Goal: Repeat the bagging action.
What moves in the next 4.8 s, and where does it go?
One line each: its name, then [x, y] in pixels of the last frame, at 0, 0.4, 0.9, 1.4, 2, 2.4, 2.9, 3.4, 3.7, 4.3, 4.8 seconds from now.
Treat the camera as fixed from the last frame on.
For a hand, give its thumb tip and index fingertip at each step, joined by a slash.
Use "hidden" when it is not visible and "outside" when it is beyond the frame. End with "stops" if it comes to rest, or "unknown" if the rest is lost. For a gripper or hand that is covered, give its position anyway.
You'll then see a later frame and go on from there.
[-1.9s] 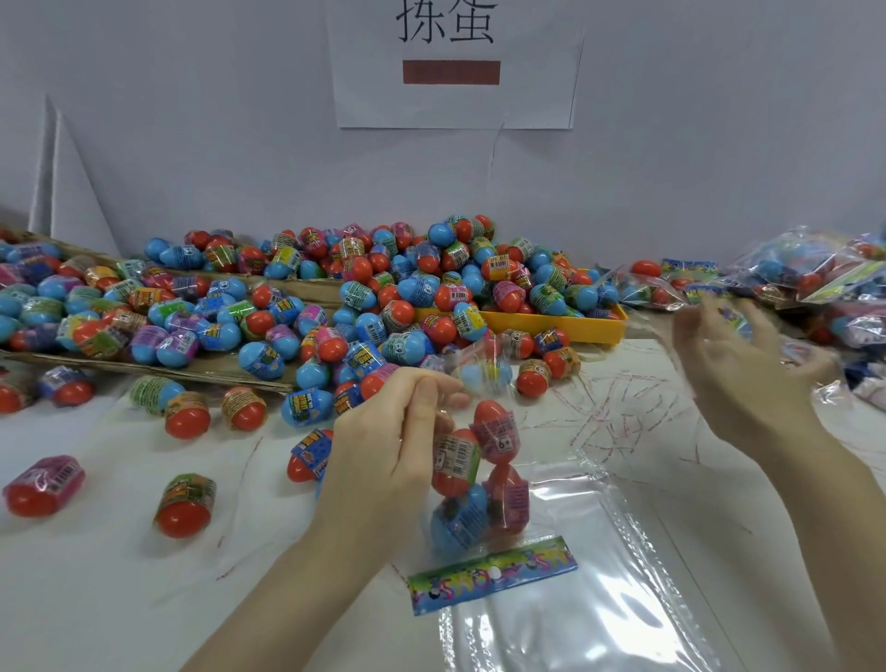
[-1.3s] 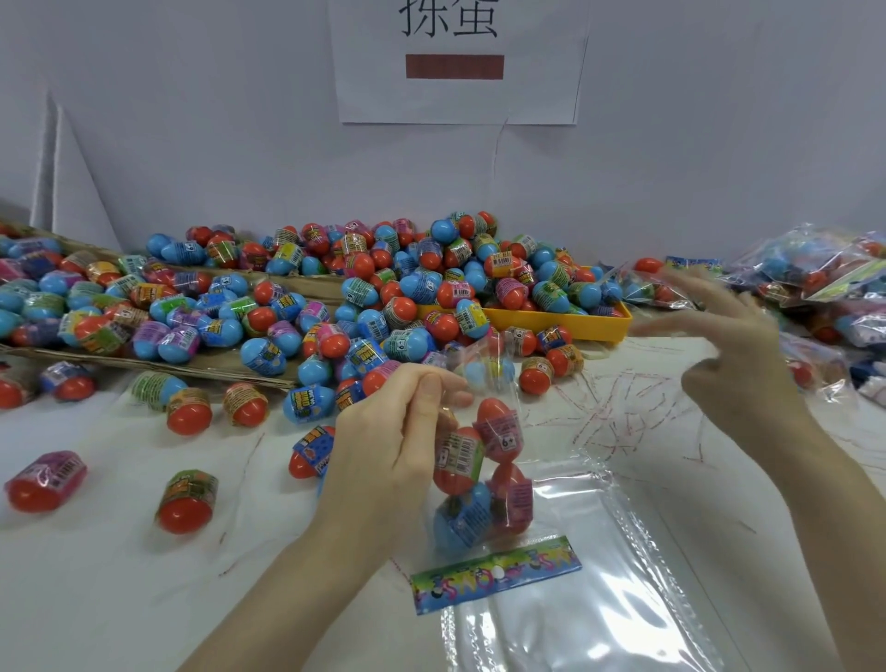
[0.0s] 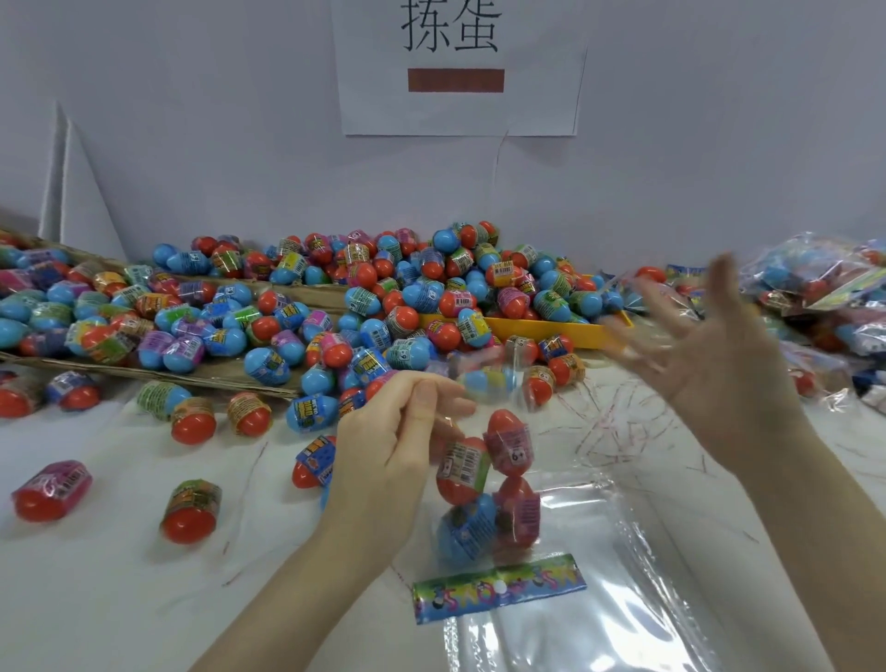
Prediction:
clear bag of four toy eggs with colorful header: [489, 493] [481, 479] [495, 483] [486, 472] [485, 477] [481, 491] [486, 515] [489, 514] [488, 511] [535, 468] hidden
left hand: [437, 372]/[476, 392] [416, 366]/[455, 374] [452, 408]/[453, 396] [435, 408]/[443, 390] [432, 412]/[441, 400] [419, 434]/[442, 400] [413, 450]/[438, 448] [445, 478]/[444, 448] [444, 475]/[444, 442] [435, 416]/[434, 371] [524, 408]/[554, 427]
right hand: [633, 285]/[663, 242] [528, 396]/[490, 407] [531, 397]/[504, 402] [538, 408]/[512, 401] [539, 430]/[516, 401] [535, 436]/[541, 429] [531, 440]/[538, 445] [541, 437]/[537, 452] [518, 407]/[507, 384] [544, 461]/[529, 424] [673, 261]/[537, 274]

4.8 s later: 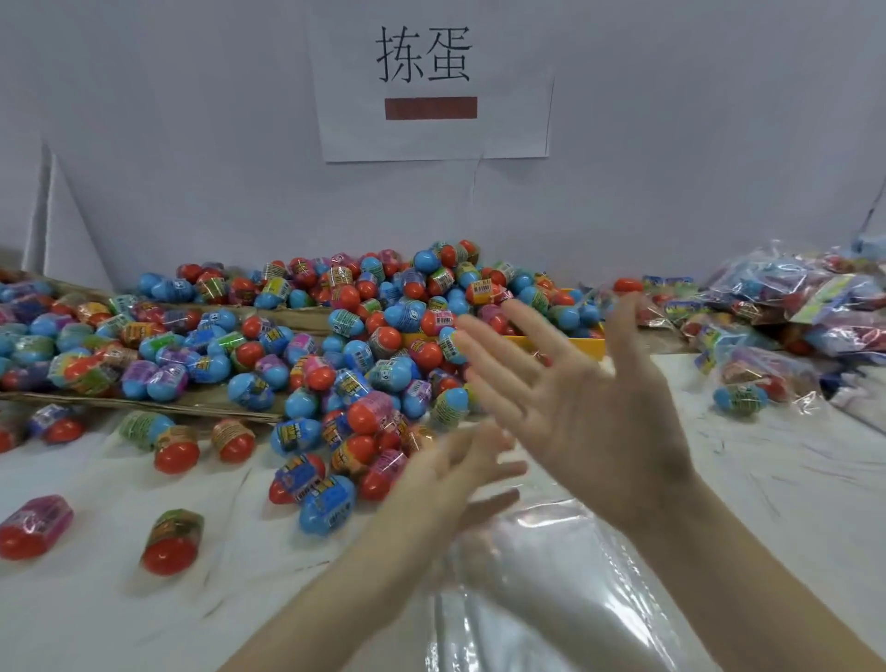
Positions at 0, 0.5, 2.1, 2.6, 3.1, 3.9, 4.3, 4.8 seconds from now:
clear plastic bag with colorful header: [554, 589] [554, 589] [587, 512] [590, 481] [593, 450] [473, 489] [472, 472] [470, 468]
left hand: [494, 426]/[527, 443] [543, 498]/[561, 521] [499, 430]/[509, 424] unknown
right hand: [628, 282]/[507, 295] [569, 307]/[466, 318] [497, 380]/[502, 399] unknown

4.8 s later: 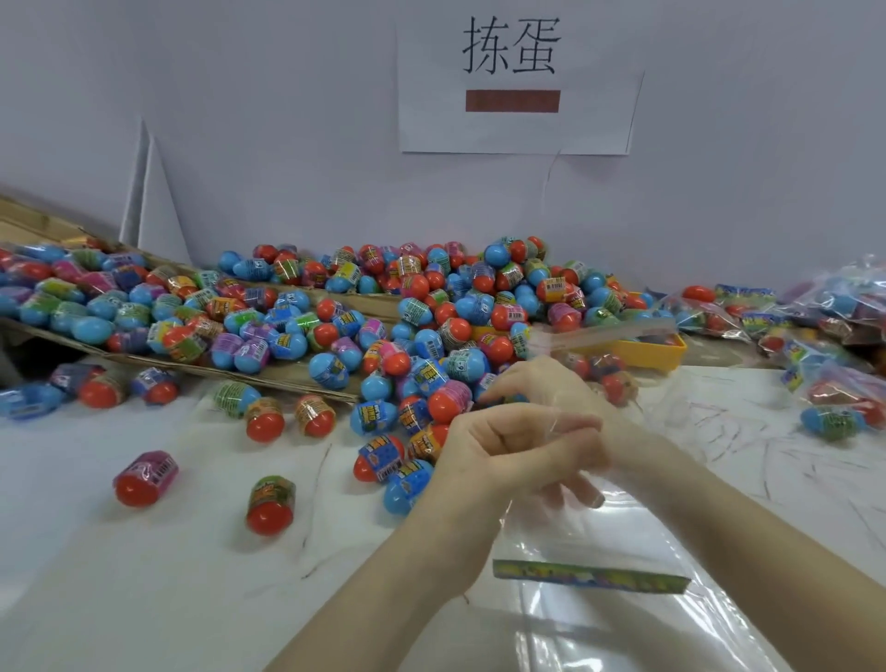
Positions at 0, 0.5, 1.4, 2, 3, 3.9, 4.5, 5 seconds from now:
clear plastic bag with colorful header: [595, 464] [555, 443] [560, 417] [567, 431] [567, 454] [566, 487] [501, 414] [548, 407]
red toy egg with brown wrapper: hidden hidden [580, 338] [571, 370] [524, 416] [524, 487] [464, 416] [495, 439]
red toy egg with orange wrapper: [617, 388] [617, 388] hidden hidden hidden hidden [603, 399] [654, 292]
left hand: [618, 458]/[625, 433] [554, 406]/[567, 406] [579, 435]/[588, 410] [616, 441]/[608, 421] [609, 427]/[618, 414] [593, 422]/[612, 442] [531, 392]/[506, 365] [585, 465]/[555, 390]

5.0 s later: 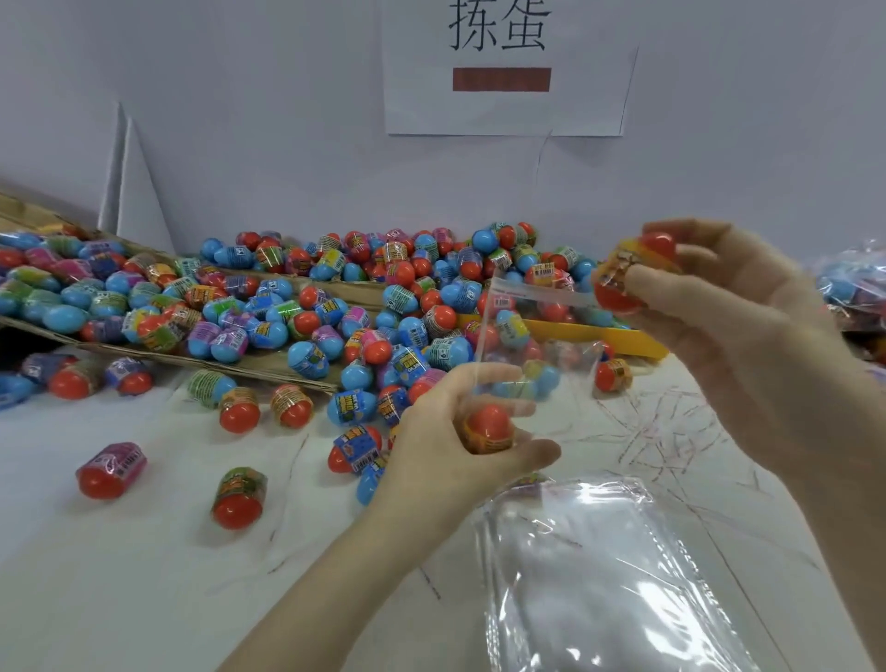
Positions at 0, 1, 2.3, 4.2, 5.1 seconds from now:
clear plastic bag with colorful header: [526, 395] [530, 444] [546, 441] [538, 441] [529, 447]
red toy egg with brown wrapper: [486, 430] [501, 450] [499, 469] [504, 501] [497, 499]
red toy egg with orange wrapper: [634, 272] [581, 422] [576, 463] [578, 467] [557, 478]
blue toy egg with green wrapper: hidden hidden hidden [514, 275] [563, 399]
left hand: [563, 455]/[533, 377] [586, 427]/[581, 403] [573, 548]/[605, 438] [593, 478]/[585, 417] [594, 453]/[569, 435]
right hand: [654, 271]/[635, 231] [562, 406]/[536, 391] [481, 334]/[490, 293] [485, 298]/[497, 247] [573, 359]/[554, 357]

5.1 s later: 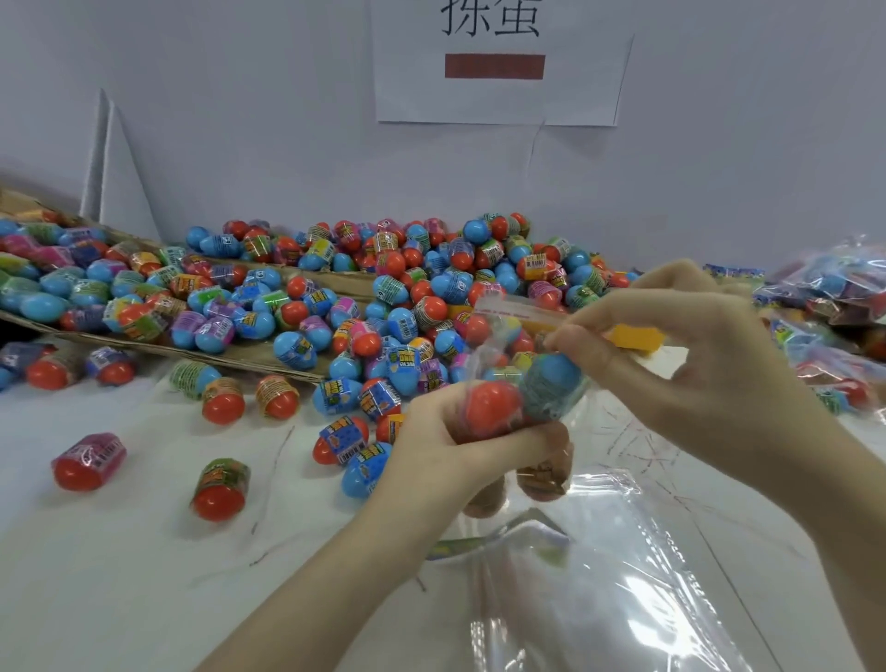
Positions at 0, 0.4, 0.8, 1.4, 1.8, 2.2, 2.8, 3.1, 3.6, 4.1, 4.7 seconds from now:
clear plastic bag with colorful header: [515, 436] [522, 460] [513, 446] [497, 442] [495, 467] [518, 491] [517, 508] [518, 511] [520, 518] [524, 504] [502, 463]
red toy egg with brown wrapper: [483, 490] [491, 504] [487, 488] [480, 477] [468, 502] [483, 537] [483, 558] [482, 563] [484, 571] [491, 559] [481, 506]
red toy egg with orange wrapper: [544, 468] [562, 493] [544, 471] [528, 449] [525, 482] [551, 527] [555, 547] [554, 550] [558, 558] [560, 540] [535, 477]
red toy egg with pink wrapper: [490, 410] [498, 411] [494, 400] [476, 397] [474, 422] [508, 454] [515, 477] [512, 480] [514, 489] [515, 476] [489, 428]
blue toy egg with green wrapper: [550, 387] [573, 414] [554, 401] [527, 374] [538, 412] [569, 455] [562, 463] [558, 465] [560, 476] [563, 458] [531, 408]
left hand: [581, 443]/[557, 425] [607, 453]/[580, 431] [587, 447]/[560, 408] [545, 403]/[548, 393] [485, 359]/[510, 360] [514, 367]/[541, 363] [510, 366]/[535, 407] [500, 370]/[504, 400] [500, 384]/[503, 411] [489, 371]/[518, 386] [444, 335]/[491, 360]
right hand: [559, 345]/[540, 344] [541, 387]/[516, 378] [520, 347]/[513, 343] [525, 406]/[498, 364] [530, 402]/[514, 394] [501, 359]/[502, 340] [509, 352]/[507, 360] [521, 344]/[520, 368] [531, 331]/[540, 369] [588, 290]/[589, 309] [741, 384]/[727, 293]

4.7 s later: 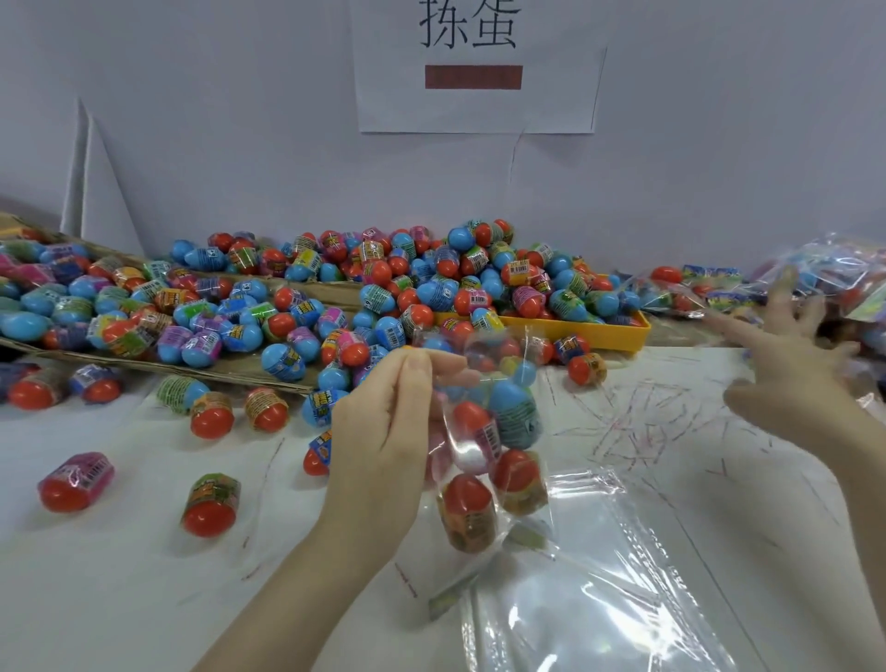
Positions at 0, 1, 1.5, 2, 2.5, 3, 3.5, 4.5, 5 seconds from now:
clear plastic bag with colorful header: [487, 468] [478, 468] [474, 466] [486, 463] [488, 455] [486, 456] [482, 472] [472, 501] [476, 501]
red toy egg with brown wrapper: [468, 511] [455, 513] [454, 505] [471, 502] [468, 490] [468, 492] [460, 509] [450, 538] [456, 533]
red toy egg with orange wrapper: [519, 481] [512, 489] [510, 485] [518, 474] [516, 466] [518, 468] [510, 480] [503, 505] [508, 499]
red toy egg with pink wrapper: [473, 435] [467, 438] [465, 432] [462, 434] [468, 421] [467, 422] [456, 436] [447, 463] [455, 458]
blue toy egg with green wrapper: [514, 414] [512, 420] [513, 417] [507, 408] [512, 402] [512, 405] [503, 414] [497, 440] [500, 434]
left hand: [428, 345]/[474, 369] [413, 349]/[464, 367] [413, 343]/[465, 357] [462, 386]/[468, 355] [446, 394]/[455, 391] [437, 410]/[445, 380] [416, 423]/[430, 405] [412, 452]/[421, 440] [416, 450]/[427, 441]
right hand: [718, 382]/[702, 294] [628, 288]/[636, 267] [535, 396]/[502, 394] [530, 387]/[512, 391] [541, 386]/[523, 385] [550, 389]/[529, 375] [535, 396]/[526, 385] [537, 417]/[530, 429] [539, 414]/[542, 427]

